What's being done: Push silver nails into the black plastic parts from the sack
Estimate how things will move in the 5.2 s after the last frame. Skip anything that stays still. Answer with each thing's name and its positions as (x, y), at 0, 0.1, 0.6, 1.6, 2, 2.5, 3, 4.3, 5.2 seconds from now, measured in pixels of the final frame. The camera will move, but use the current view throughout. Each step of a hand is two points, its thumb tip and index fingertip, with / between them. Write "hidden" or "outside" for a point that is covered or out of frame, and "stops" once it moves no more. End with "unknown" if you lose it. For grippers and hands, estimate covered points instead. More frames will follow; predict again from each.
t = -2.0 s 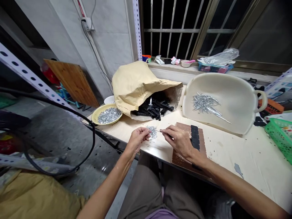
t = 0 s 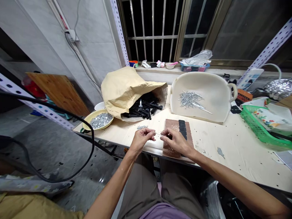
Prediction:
black plastic part with silver nail: (170, 136) (174, 136) (196, 122) (198, 131) (199, 127) (199, 135) hidden hidden hidden
bunch of black plastic parts: hidden hidden hidden hidden hidden hidden hidden (142, 112) (136, 119)
left hand: (156, 132)/(156, 132) (160, 133)/(159, 132) (174, 141)/(175, 131) unknown
right hand: (162, 136)/(162, 136) (168, 135)/(166, 135) (189, 120)/(188, 121) (190, 131)/(188, 132) (190, 128)/(188, 129) (191, 133)/(189, 135) (236, 156)/(236, 158) (155, 107)/(158, 108) (149, 108)/(150, 106)

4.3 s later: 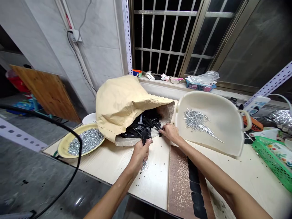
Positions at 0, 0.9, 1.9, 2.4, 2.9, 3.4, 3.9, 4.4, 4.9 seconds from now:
bunch of black plastic parts: (145, 136) (137, 147) (129, 144) (128, 142) (145, 140) (156, 138) (157, 135) (164, 131) (171, 133)
left hand: (151, 139)/(152, 142) (145, 141)/(146, 140) (137, 140)/(137, 139) (139, 139)/(138, 138) (149, 134)/(148, 130) (164, 136)/(162, 135) (165, 133)/(162, 131) (171, 133)/(168, 128) (182, 138)/(178, 134)
right hand: (160, 128)/(163, 130) (155, 133)/(155, 129) (145, 138)/(143, 133) (151, 125)/(151, 123) (155, 139)/(151, 131) (163, 131)/(167, 133) (167, 138)/(166, 131) (205, 126)/(203, 127) (210, 129)/(208, 130)

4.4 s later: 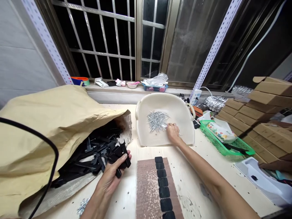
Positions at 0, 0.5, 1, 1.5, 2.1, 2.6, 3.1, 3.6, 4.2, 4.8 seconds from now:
bunch of black plastic parts: (119, 156) (126, 157) (131, 159) (133, 158) (125, 158) (132, 157) (128, 157) (133, 158) (145, 162) (135, 156)
silver nail: hidden (165, 129) (155, 133) (147, 143) hidden hidden hidden hidden hidden hidden
silver nail: hidden hidden hidden hidden hidden hidden hidden (170, 132) (149, 146) hidden
left hand: (128, 156)/(125, 148) (138, 159)/(136, 153) (142, 165)/(141, 158) (145, 165)/(144, 156) (137, 160)/(137, 153) (143, 163)/(142, 155) (141, 161)/(139, 156) (144, 164)/(143, 159) (157, 170)/(155, 162) (146, 163)/(145, 158)
right hand: (166, 128)/(165, 129) (171, 129)/(169, 130) (158, 127)/(160, 115) (157, 136)/(152, 133) (159, 133)/(159, 136) (147, 139)/(149, 131) (160, 131)/(158, 130) (173, 135)/(171, 133) (155, 138)/(154, 132) (181, 132)/(178, 134)

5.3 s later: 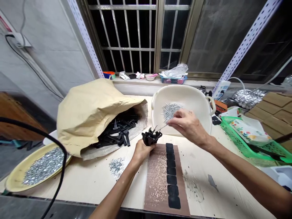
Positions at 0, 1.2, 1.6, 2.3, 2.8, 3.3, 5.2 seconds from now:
bunch of black plastic parts: hidden (146, 137) (152, 139) (148, 140) (139, 139) (130, 136) (124, 135)
silver nail: hidden (178, 120) (161, 123) (145, 132) hidden hidden hidden
right hand: (172, 123)/(170, 123) (184, 121)/(181, 122) (168, 116)/(169, 106) (145, 131)/(142, 126) (140, 141)/(139, 132) (135, 141)/(139, 123) (134, 139)/(136, 126)

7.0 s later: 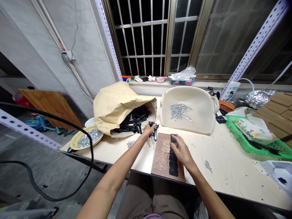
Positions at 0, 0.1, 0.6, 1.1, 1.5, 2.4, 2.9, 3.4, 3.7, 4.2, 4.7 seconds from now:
black plastic part with silver nail: (174, 140) (174, 139) (174, 139) (172, 143) (171, 146) (160, 149) (164, 153) (169, 154) (169, 156) stops
right hand: (171, 143)/(171, 135) (172, 141)/(170, 135) (172, 140)/(170, 137) (169, 139)/(166, 138) (168, 145)/(168, 142) (155, 149)/(151, 146) (157, 152)/(154, 150) (158, 151)/(159, 151) (160, 152)/(160, 152) (160, 152)/(161, 152) (161, 153)/(162, 153)

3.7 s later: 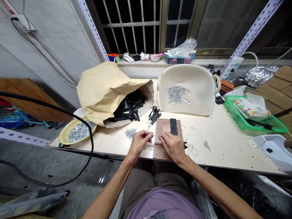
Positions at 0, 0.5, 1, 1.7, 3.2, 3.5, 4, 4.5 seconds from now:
black plastic part with silver nail: (171, 141) (171, 140) (172, 142) (174, 142) (179, 144) (182, 145) (189, 140) (190, 125)
left hand: (153, 135)/(153, 135) (155, 135)/(154, 135) (156, 135)/(155, 135) (159, 135)/(158, 135) (164, 134)/(162, 137) (166, 134)/(164, 137) (164, 130)/(165, 129) (169, 137)/(170, 131)
right hand: (161, 139)/(161, 138) (161, 139)/(162, 138) (162, 139)/(163, 139) (164, 138)/(164, 139) (171, 140)/(168, 139) (172, 140)/(170, 139) (179, 135)/(177, 135) (181, 123)/(180, 123)

